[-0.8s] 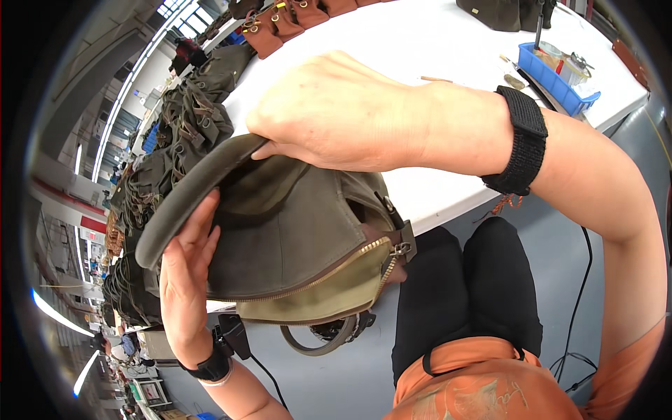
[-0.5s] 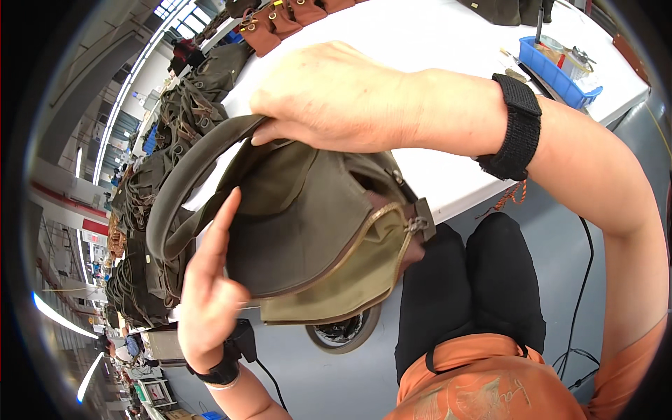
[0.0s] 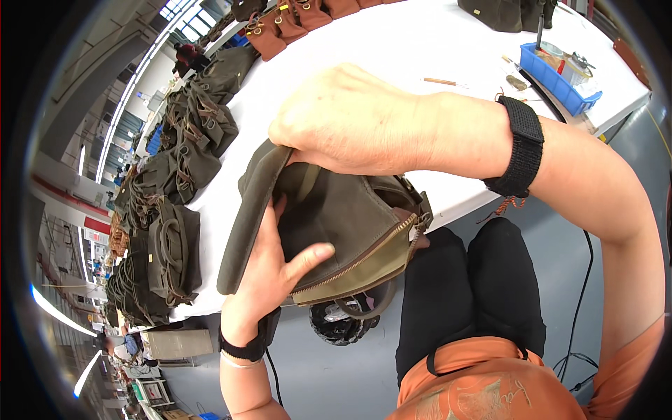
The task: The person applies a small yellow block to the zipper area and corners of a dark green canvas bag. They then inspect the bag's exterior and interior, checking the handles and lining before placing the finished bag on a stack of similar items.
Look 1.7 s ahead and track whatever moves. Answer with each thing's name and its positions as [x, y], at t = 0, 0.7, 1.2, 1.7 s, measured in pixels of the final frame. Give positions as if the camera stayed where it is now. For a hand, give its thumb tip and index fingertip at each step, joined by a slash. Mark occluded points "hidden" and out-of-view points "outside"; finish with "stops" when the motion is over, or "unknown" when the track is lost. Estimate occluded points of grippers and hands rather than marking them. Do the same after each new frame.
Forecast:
left hand: [326, 250]/[267, 178] [296, 302]/[310, 317] [297, 229]/[292, 220] [293, 236]/[296, 228]
right hand: [300, 154]/[307, 139] [314, 150]/[332, 134] [318, 177]/[333, 161] [320, 185]/[337, 171]

